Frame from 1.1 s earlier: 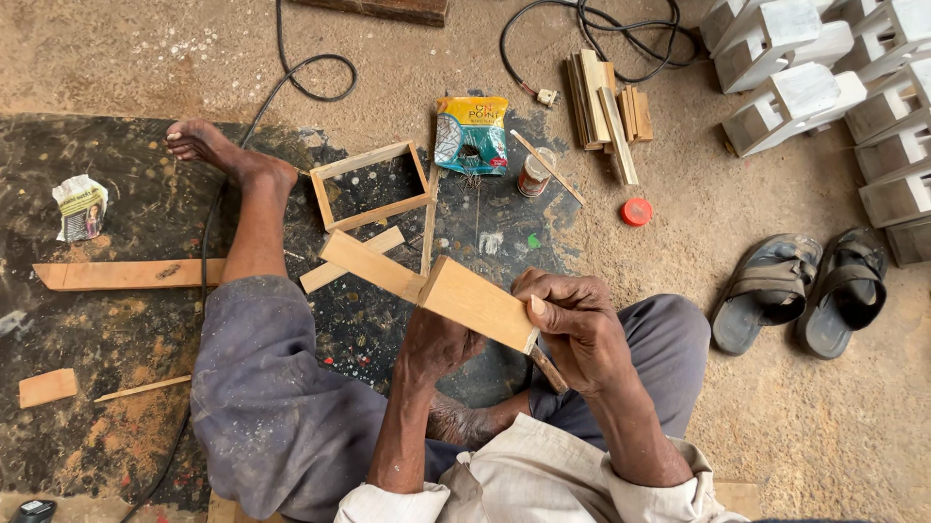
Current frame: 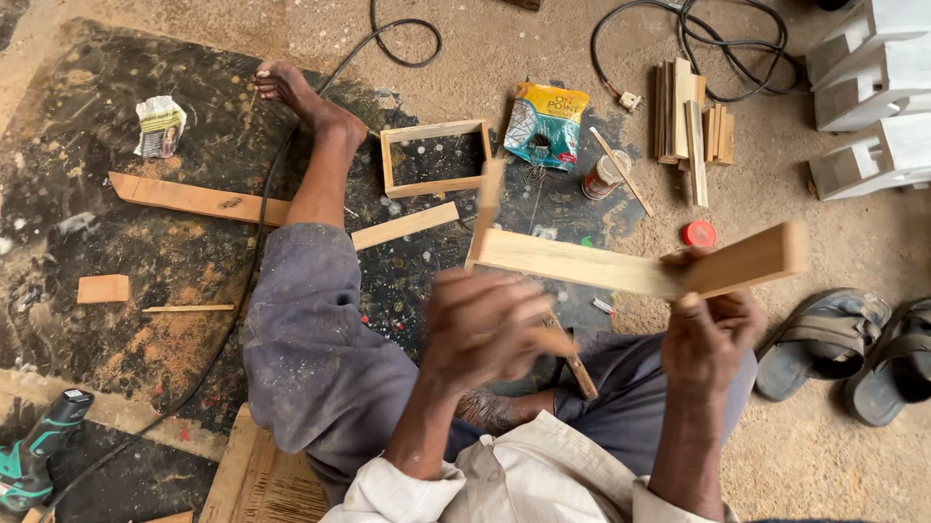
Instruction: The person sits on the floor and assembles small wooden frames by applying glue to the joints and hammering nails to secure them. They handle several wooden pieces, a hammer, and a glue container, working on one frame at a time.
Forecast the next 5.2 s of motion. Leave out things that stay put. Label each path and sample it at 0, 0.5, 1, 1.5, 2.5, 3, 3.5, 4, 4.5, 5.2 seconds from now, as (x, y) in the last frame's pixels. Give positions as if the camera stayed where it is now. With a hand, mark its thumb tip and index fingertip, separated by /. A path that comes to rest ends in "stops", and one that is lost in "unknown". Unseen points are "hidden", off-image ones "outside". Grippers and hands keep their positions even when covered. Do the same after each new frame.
three-sided U-shaped wooden frame: (596, 266) (633, 278) (647, 276) (630, 281) (561, 269) (513, 254) (503, 233) (506, 243) stops
flat pale wooden slat: (404, 225) (404, 225) (404, 225) (404, 225) (404, 225) (404, 225) (404, 225) (404, 225) (405, 214) (497, 223)
left hand: (572, 350)/(532, 287) (555, 333)/(527, 258) (555, 321)/(529, 264) (516, 287)/(503, 233) (475, 267)/(474, 234) (457, 264)/(456, 240) (448, 238)/(452, 216) (444, 253)/(435, 217) (383, 237)/(383, 210) (452, 230)/(465, 209)
right hand: (688, 294)/(702, 265) (711, 277)/(708, 243) (709, 274)/(703, 258) (718, 309)/(730, 260) (649, 297)/(668, 250) (552, 257)/(560, 237) (546, 226)/(548, 210) (551, 259)/(558, 238) (570, 293)/(577, 265) (586, 258)/(596, 238)

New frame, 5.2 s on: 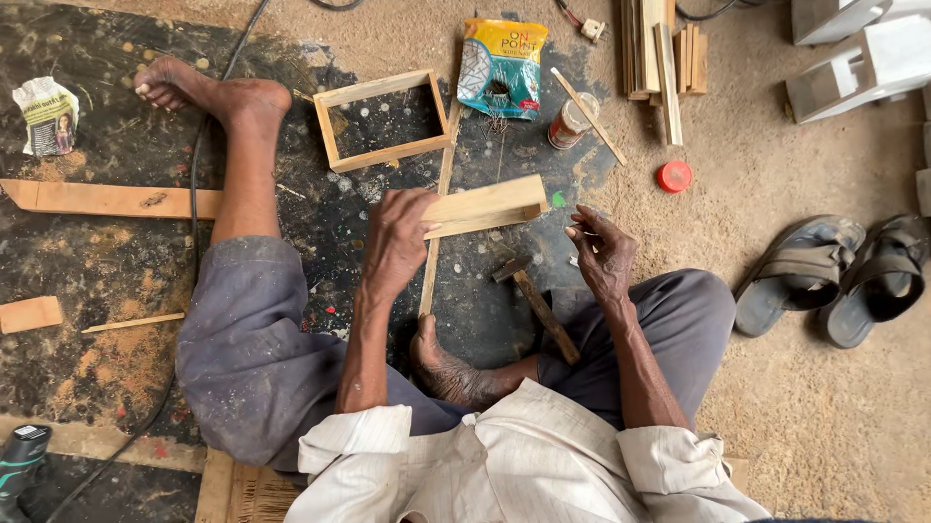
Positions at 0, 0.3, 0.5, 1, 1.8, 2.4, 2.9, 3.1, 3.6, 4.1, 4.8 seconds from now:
three-sided U-shaped wooden frame: (487, 222) (487, 222) (474, 214) (406, 177) (394, 182) stops
flat pale wooden slat: (473, 200) (466, 199) (486, 261) (462, 222) (471, 219) (471, 219) (471, 219) (471, 219) (471, 219) (455, 225) (454, 228)
left hand: (425, 219)/(436, 196) (421, 216)/(431, 202) (438, 257)/(454, 250) (446, 227)/(457, 210) (531, 105)/(517, 58) (523, 54)/(518, 50) (514, 71)/(511, 50) (512, 95)/(519, 77) (524, 216)/(517, 212) (473, 230)/(461, 237) (471, 223)/(474, 208)
right hand: (570, 230)/(579, 208) (544, 239)/(575, 181) (532, 209)/(529, 175) (475, 167)/(466, 113) (569, 257)/(561, 231) (554, 236)/(555, 217) (558, 223)/(555, 213) (561, 227)/(557, 217) (564, 241)/(569, 220) (508, 226)/(509, 197) (568, 287)/(553, 259)

